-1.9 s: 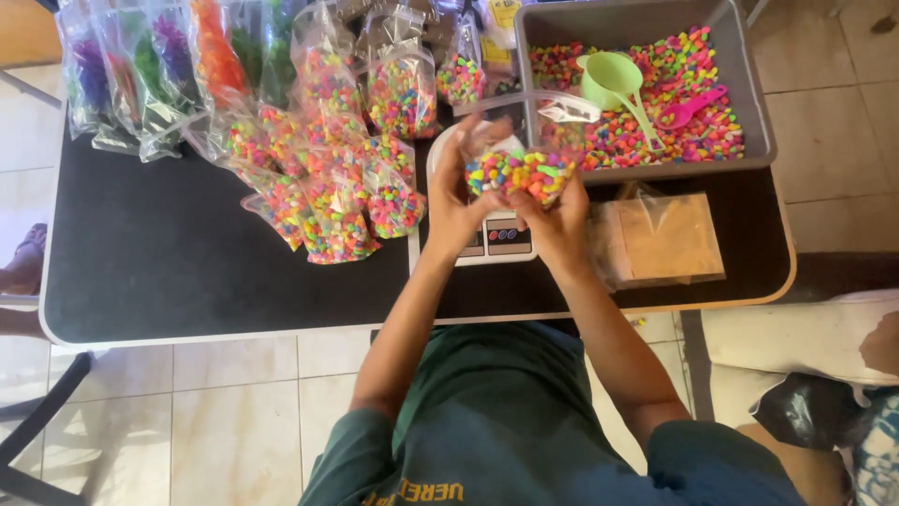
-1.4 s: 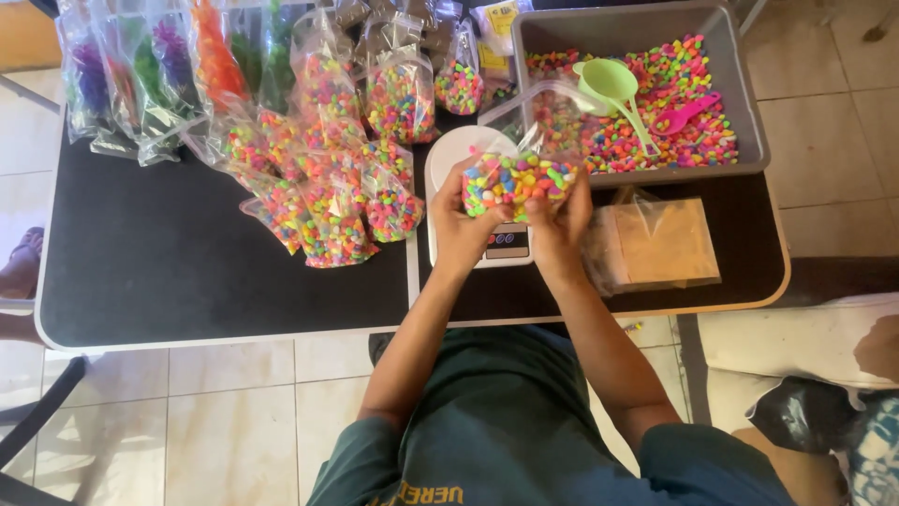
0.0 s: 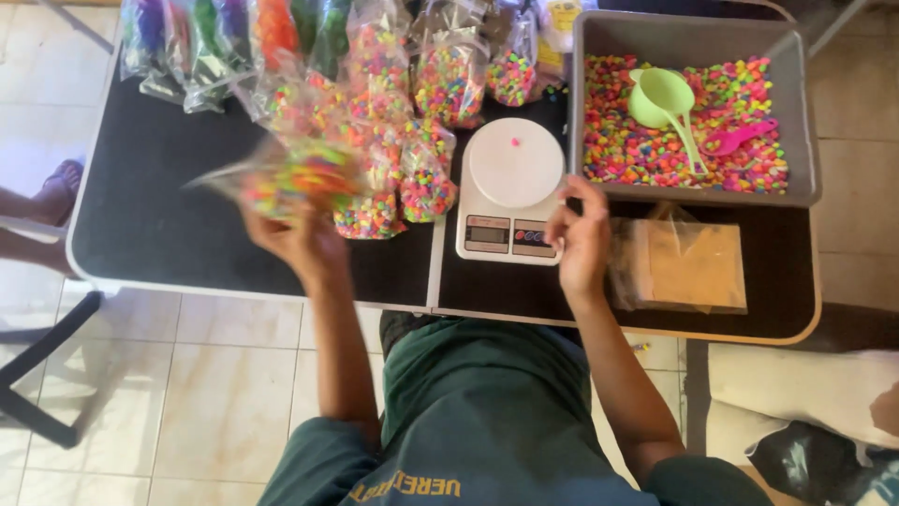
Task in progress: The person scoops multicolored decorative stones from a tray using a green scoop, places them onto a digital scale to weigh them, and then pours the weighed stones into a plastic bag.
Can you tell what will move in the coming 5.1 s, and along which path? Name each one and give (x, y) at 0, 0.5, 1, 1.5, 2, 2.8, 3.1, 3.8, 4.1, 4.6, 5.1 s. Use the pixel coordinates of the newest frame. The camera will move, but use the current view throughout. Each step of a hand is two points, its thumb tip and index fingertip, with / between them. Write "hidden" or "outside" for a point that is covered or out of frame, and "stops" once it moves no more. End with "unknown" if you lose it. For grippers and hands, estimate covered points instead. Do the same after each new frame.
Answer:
clear bag full of colored stones: (288, 180) (252, 170) (262, 162) (277, 165) stops
clear plastic zip bag: hidden hidden hidden (679, 272) (642, 261) (566, 265) (559, 256) (563, 256) (555, 279) (560, 255) (505, 244)
left hand: (311, 188)/(267, 184) (268, 170)/(236, 185) (279, 166)/(236, 167) (269, 173)/(230, 167) (404, 238)/(378, 226) (580, 247)/(576, 233) (574, 252)/(553, 241) (569, 270)/(557, 263) (559, 271)/(562, 274) (557, 273)/(546, 239) (472, 236)/(489, 233)
right hand: (606, 212)/(573, 179) (626, 219)/(602, 196) (620, 247)/(608, 224) (648, 287)/(666, 279) (616, 273)/(625, 259) (607, 254)/(610, 246) (589, 260)/(610, 236) (556, 275)/(567, 256) (562, 282)/(563, 277) (567, 264)/(565, 261) (556, 220)/(555, 212)

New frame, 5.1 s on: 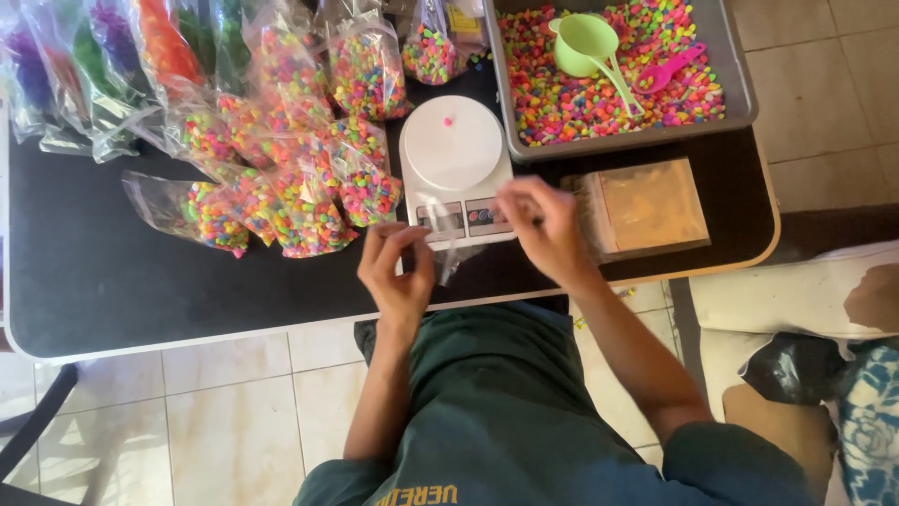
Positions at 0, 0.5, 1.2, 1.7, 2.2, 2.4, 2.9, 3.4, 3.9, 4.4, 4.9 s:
clear plastic zip bag: (449, 239) (431, 235) (429, 130) (445, 139) (451, 132) (453, 123) (452, 151) (459, 144) (455, 131) (465, 138) (459, 120)
left hand: (416, 238)/(430, 232) (399, 238)/(419, 235) (398, 136)/(406, 119) (447, 167)/(434, 127) (459, 192)/(446, 127) (462, 221)/(458, 120) (453, 191)/(456, 123) (465, 204)/(467, 131) (465, 139)/(477, 135) (472, 145)/(461, 152) (453, 123)/(433, 123)
right hand: (497, 202)/(494, 194) (462, 130)/(457, 128) (438, 143)/(449, 148) (462, 133)/(468, 138) (447, 167)/(446, 150) (449, 156)/(441, 139) (459, 180)/(456, 168) (472, 179)/(461, 163) (475, 195)/(473, 169) (496, 160)/(492, 156) (485, 125)/(475, 120)

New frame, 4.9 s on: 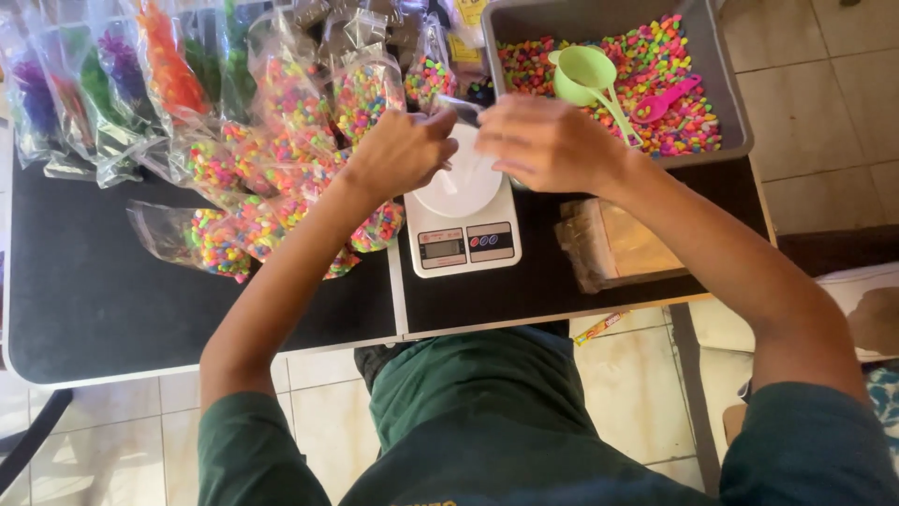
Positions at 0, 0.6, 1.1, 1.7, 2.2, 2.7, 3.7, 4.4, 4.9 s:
clear plastic zip bag: (461, 148) (461, 148) (462, 161) (464, 155) (469, 160) (468, 159) (470, 163) (467, 166) (464, 132)
green plastic scoop: (584, 76) (586, 74) (621, 62) (611, 82) (593, 106) (541, 67) (584, 96) stops
left hand: (455, 150)/(435, 151) (461, 164)/(410, 145) (463, 182)/(442, 161) (462, 181)/(441, 151) (488, 208)/(448, 153) (483, 190)/(446, 120) (483, 180)/(478, 140) (453, 189)/(475, 172) (450, 125)/(473, 110)
right hand: (487, 155)/(478, 152) (595, 105)/(618, 55) (639, 102)/(638, 37) (625, 120)/(622, 53) (603, 152)/(606, 81) (553, 115)/(554, 45) (595, 127)/(596, 76) (592, 128)/(594, 82) (588, 122)/(596, 79)

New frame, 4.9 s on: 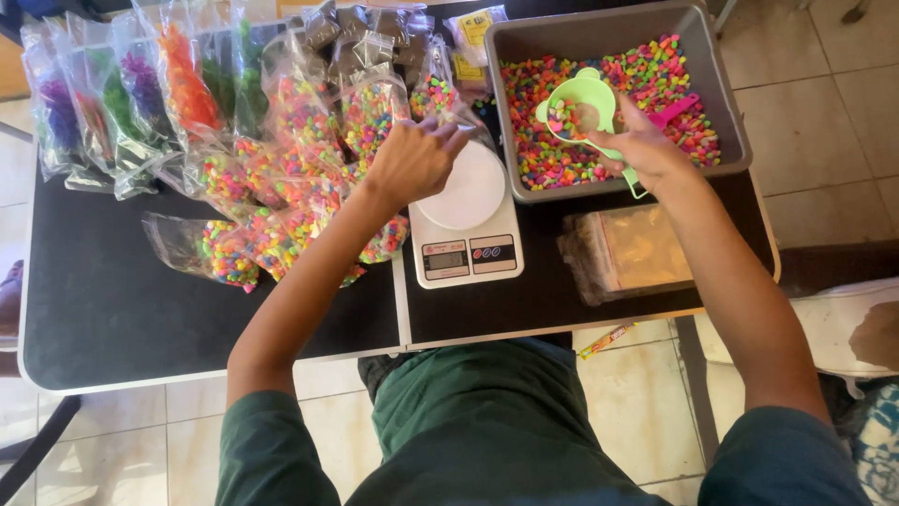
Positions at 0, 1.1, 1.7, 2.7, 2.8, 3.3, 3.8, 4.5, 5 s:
clear plastic zip bag: (466, 148) (476, 147) (473, 167) stops
green plastic scoop: (582, 111) (571, 82) (502, 101) (488, 105) (487, 106) (490, 110) (486, 110) (488, 107) (499, 98)
left hand: (452, 140)/(475, 126) (477, 157)/(465, 149) (480, 163)/(470, 154) (480, 153)/(487, 143) (476, 152)/(492, 146) (490, 146)/(493, 148) (481, 148)/(473, 149) stops
right hand: (587, 138)/(595, 96) (573, 123)/(600, 59) (514, 143)/(525, 70) (505, 141)/(497, 74) (506, 142)/(497, 75) (509, 146)/(499, 80) (507, 144)/(496, 84) (508, 142)/(498, 83) (514, 133)/(524, 66)

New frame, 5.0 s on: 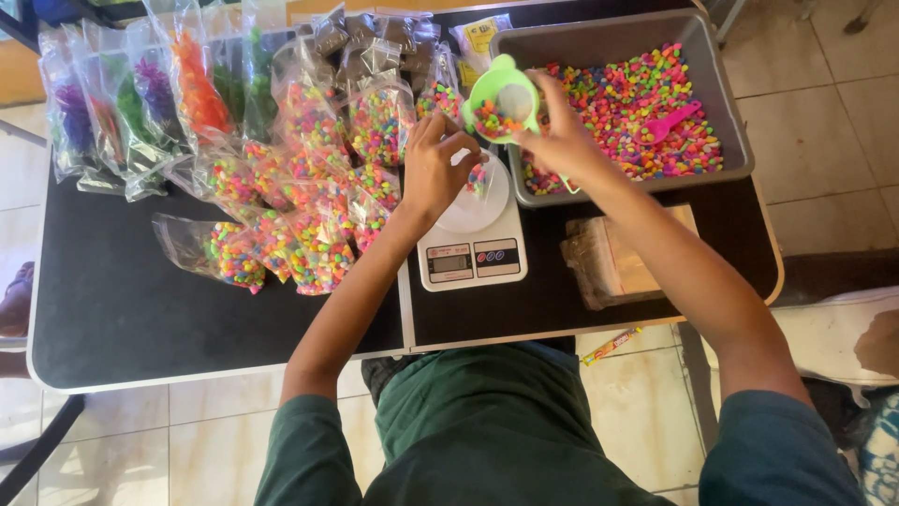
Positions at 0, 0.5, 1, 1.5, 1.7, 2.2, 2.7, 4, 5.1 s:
clear plastic zip bag: (478, 169) (477, 156) (480, 157) (469, 144) (475, 146) (470, 146) (467, 151) (473, 147) (473, 155)
green plastic scoop: (503, 104) (588, 97) (594, 95) (594, 95) (594, 95) (588, 100) (611, 69) (583, 84) (490, 75)
left hand: (487, 153)/(473, 151) (487, 154)/(473, 154) (489, 158)/(475, 160) (481, 166)/(459, 170) (477, 183)/(463, 172) (484, 175)/(467, 174) (475, 193)/(468, 161) (476, 162)/(481, 154) (462, 145)/(476, 148)
right hand: (518, 139)/(528, 74) (599, 111)/(615, 73) (481, 115)/(485, 119) (469, 94)/(472, 99) (477, 104)/(479, 105) (586, 113)/(621, 76) (620, 101)/(636, 45) (595, 109)/(588, 110) (498, 124)/(527, 55)

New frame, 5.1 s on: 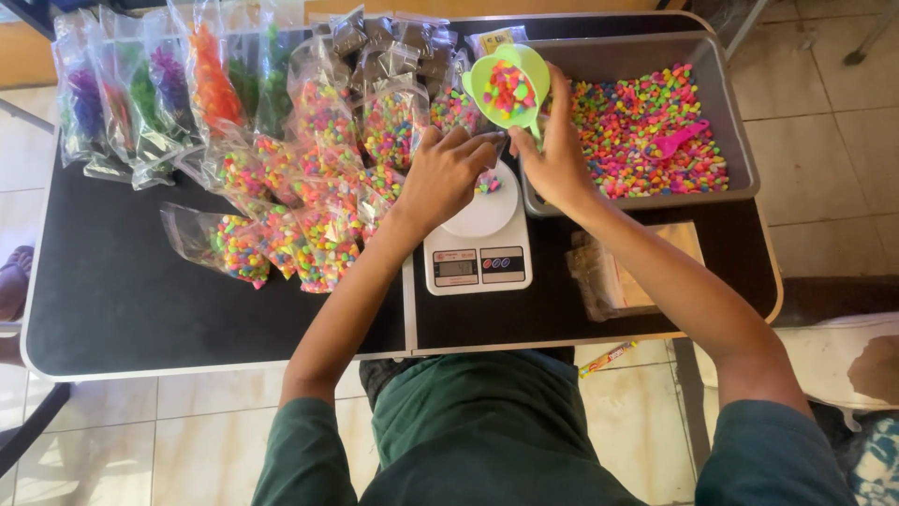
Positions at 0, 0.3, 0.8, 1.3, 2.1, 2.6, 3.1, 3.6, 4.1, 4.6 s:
green plastic scoop: (508, 86) (506, 87) (503, 88) (498, 95) (497, 94) (495, 95) (490, 95) (549, 57) (610, 82) (563, 98)
left hand: (476, 152)/(489, 156) (471, 150)/(486, 157) (479, 149)/(482, 158) (484, 147)/(499, 158) (493, 154)/(501, 158) (488, 151)/(501, 160) (487, 149)/(499, 162) (498, 170)/(487, 154) (498, 190)/(490, 168) (490, 175)/(498, 157)
right hand: (512, 134)/(545, 68) (512, 137)/(545, 69) (509, 135)/(542, 72) (508, 143)/(535, 78) (509, 141)/(535, 80) (508, 140)/(534, 79) (504, 140)/(528, 79) (557, 97)/(588, 38) (613, 117)/(637, 70) (580, 130)/(583, 77)

